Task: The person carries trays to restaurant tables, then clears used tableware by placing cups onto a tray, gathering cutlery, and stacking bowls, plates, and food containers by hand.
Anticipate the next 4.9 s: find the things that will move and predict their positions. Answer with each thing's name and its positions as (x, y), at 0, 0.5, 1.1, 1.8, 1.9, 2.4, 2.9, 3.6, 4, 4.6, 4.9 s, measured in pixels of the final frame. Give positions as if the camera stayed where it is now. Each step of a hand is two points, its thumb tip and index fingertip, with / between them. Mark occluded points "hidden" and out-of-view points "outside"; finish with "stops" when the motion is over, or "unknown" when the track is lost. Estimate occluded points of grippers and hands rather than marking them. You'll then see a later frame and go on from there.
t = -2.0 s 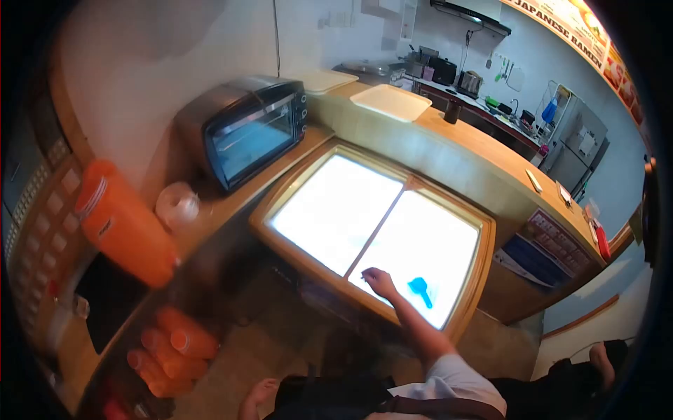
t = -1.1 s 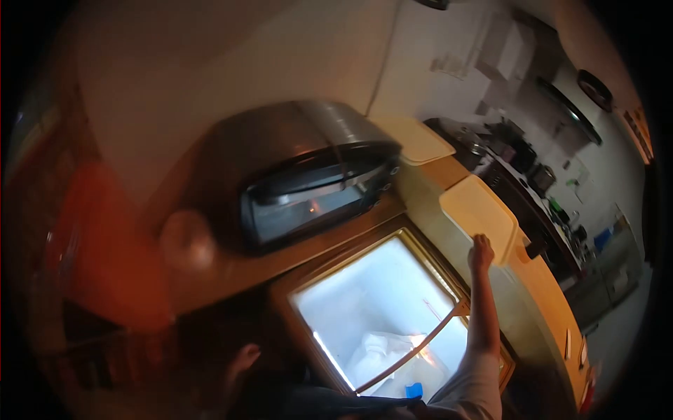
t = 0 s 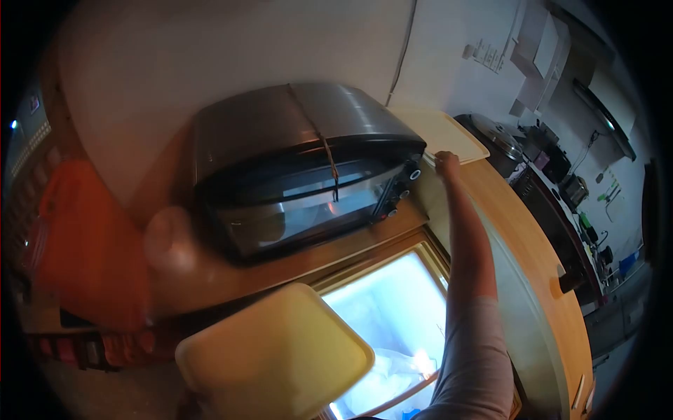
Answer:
cream plastic tray: (276, 357) (291, 365) outside hidden hidden hidden hidden hidden hidden hidden hidden
stack of cream plastic trays: (444, 136) (498, 126) outside hidden hidden hidden hidden hidden hidden hidden hidden
left hand: (203, 390)/(209, 394) (212, 379)/(217, 378) outside unknown
right hand: (438, 161)/(437, 155) (533, 129)/(548, 130) unknown

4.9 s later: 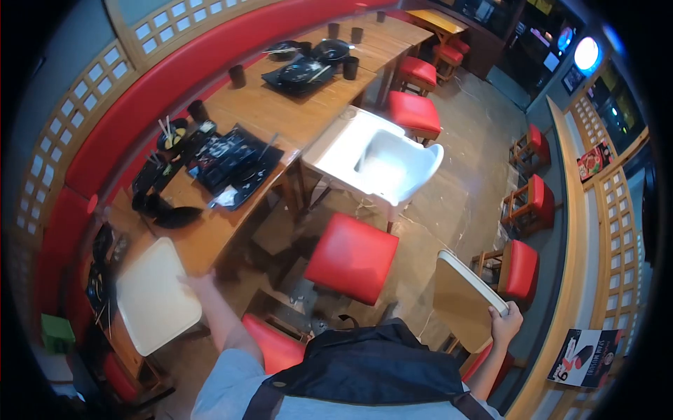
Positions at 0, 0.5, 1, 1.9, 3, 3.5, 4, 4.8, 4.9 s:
stack of cream plastic trays: (465, 299) (504, 249) (507, 157) (391, 62) (376, 62) stops
red cushioned stool: (414, 113) (414, 113) (414, 113) (414, 113) (417, 110) (424, 100) (428, 91) (418, 85) (418, 85)
left hand: (179, 273)/(190, 269) (361, 280)/(365, 284) (472, 172)/(467, 174) (403, 64)/(391, 63) (404, 104)/(388, 112) (415, 93)/(400, 91) (425, 88)/(418, 85) (362, 25)/(350, 21) (361, 23)/(350, 19)
right hand: (492, 310)/(503, 310) (526, 254)/(532, 253) (526, 152)/(532, 149) (436, 67)/(433, 67) (428, 98)/(424, 106) (442, 96)/(439, 103) (447, 93)/(446, 99) (335, 26)/(326, 20) (336, 30)/(326, 25)

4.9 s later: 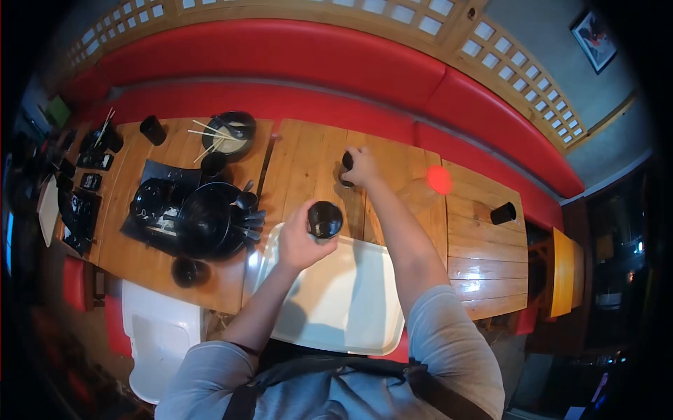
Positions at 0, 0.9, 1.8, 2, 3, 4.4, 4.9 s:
black cup: (324, 220) (293, 221) stops
black cup: (348, 168) (330, 230) (340, 246) (328, 234) stops
black cup: (503, 213) (500, 215) (367, 237) (362, 238) (360, 238) (316, 263) (316, 263)
black cup: (189, 272) (189, 272) (189, 272) (189, 272) (286, 264) (277, 255) (277, 255)
black cup: (213, 165) (213, 165) (213, 165) (213, 165) (213, 165) (205, 155) (287, 308)
left hand: (334, 236)/(318, 202) (329, 277)/(300, 246) (331, 258)/(344, 229) (303, 286)/(303, 254) (288, 281)/(277, 245) (200, 174)/(192, 142) (277, 326)/(278, 292)
right hand: (344, 178)/(348, 150) (509, 192)/(524, 187) (358, 258)/(365, 228) (349, 251)/(357, 226) (358, 258)/(361, 221) (292, 282)/(314, 266) (315, 314)/(327, 292)

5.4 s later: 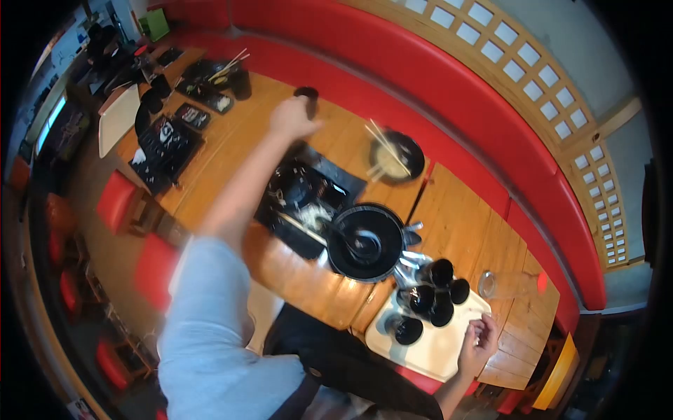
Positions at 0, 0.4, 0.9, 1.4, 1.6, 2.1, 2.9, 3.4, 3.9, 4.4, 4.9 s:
black cup: (404, 329) (404, 329) (404, 329) (404, 329) (404, 329) (404, 329) (404, 329) (404, 329) (404, 329) (404, 329) (422, 344)
black cup: (306, 101) (306, 101) (302, 103) (526, 257) (528, 350) (496, 334) (485, 353) (485, 353) (478, 348) (484, 343) (484, 343)
black cup: (240, 84) (242, 80) (245, 81) (375, 256) (475, 322) (486, 316) (493, 321) (488, 345) (495, 325) stops
left hand: (318, 125)/(305, 104) (252, 82)/(242, 60) (245, 88)/(252, 65) (375, 278)/(413, 229) (471, 340)/(500, 313) (482, 325)/(500, 311) (489, 332)/(503, 319) (480, 357)/(505, 336) (490, 329)/(505, 323) (511, 331)/(527, 320) (412, 354)/(417, 347)
right hand: (469, 326)/(481, 315) (342, 214)/(343, 196) (298, 111)/(298, 89) (513, 274)/(538, 227) (517, 358)/(536, 335) (488, 336)/(505, 326) (492, 332)/(501, 325) (480, 330)/(481, 326) (471, 354)/(492, 341) (456, 352)/(469, 345) (418, 362)/(422, 352)

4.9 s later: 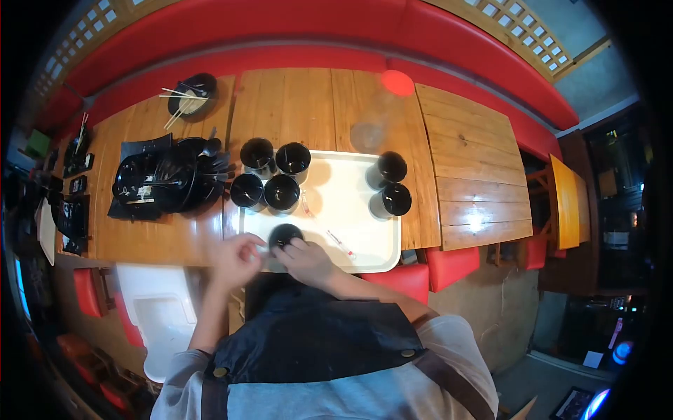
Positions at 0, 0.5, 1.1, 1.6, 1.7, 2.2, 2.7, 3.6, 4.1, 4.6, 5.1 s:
black cup: (292, 161) (292, 161) (292, 161) (292, 161) (292, 161) (292, 161) (286, 160) (345, 254) (362, 247) (360, 236) (358, 169)
black cup: (282, 193) (282, 193) (282, 193) (282, 193) (282, 193) (275, 215) (248, 229) stops
black cup: (285, 239) (393, 232) (381, 238) (389, 231) stops
thin paper chopstick wrapper: (340, 243) (351, 220) (314, 230) (314, 230) (314, 230) (314, 230) (314, 230) hidden hidden hidden hidden
left hand: (260, 254)/(260, 244) (331, 254)/(338, 229) (300, 200)/(298, 153) (306, 196)/(285, 156) (297, 189)/(277, 151) (242, 193)/(233, 165) (254, 258)/(218, 215) (259, 245)/(243, 227) (258, 245)/(241, 225) (256, 257)/(238, 229) (251, 258)/(232, 231)
right hand: (288, 262)/(279, 248) (379, 251)/(385, 242) (373, 181)/(391, 159) (373, 229)/(406, 200) (350, 227)/(374, 198) (280, 235)/(281, 231) (283, 192)/(277, 169) (340, 268)/(348, 232) (360, 263)/(367, 226) (356, 251)/(361, 212) (352, 182)/(358, 145)

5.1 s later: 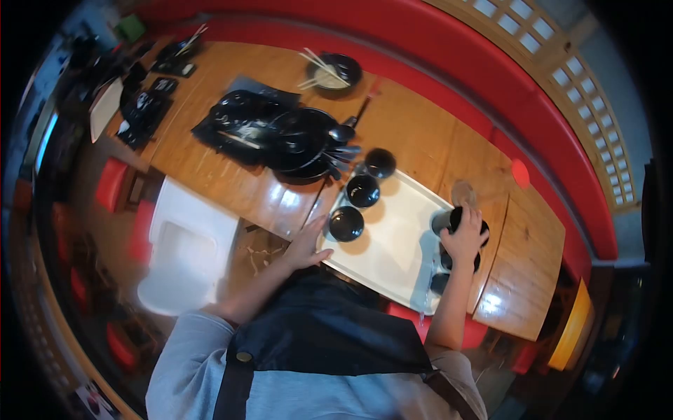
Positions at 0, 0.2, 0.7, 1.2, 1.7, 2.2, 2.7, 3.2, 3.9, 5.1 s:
large black ramen bowl: (301, 141) (301, 141) (301, 141) (300, 144) (281, 147) (207, 143) (199, 138) (203, 141) (202, 139) (177, 172)
black soup ladle spoon: hidden hidden (267, 126) (285, 104) (336, 104) (301, 114) hidden hidden hidden hidden
bunch of metal cutlery: (341, 157) (341, 157) (341, 157) (341, 157) (341, 157) (341, 157) (314, 153) (318, 148) (308, 143) (310, 145)
left hand: (330, 250)/(326, 217) (298, 236)/(292, 211) (209, 118)/(212, 114) (255, 143)/(249, 160) (251, 159)/(256, 169) (183, 157)/(189, 167) (175, 152)/(182, 162) (178, 154)/(185, 163) (177, 153)/(184, 162) (166, 189)/(173, 195)
right hand: (449, 231)/(468, 204) (445, 214)/(463, 192) (297, 125)/(298, 120) (291, 101)/(303, 99) (352, 113)/(356, 115) (321, 115)/(324, 113) (324, 134)/(324, 131) (305, 132)/(309, 141) (313, 146)/(318, 147) (304, 37)/(309, 37)

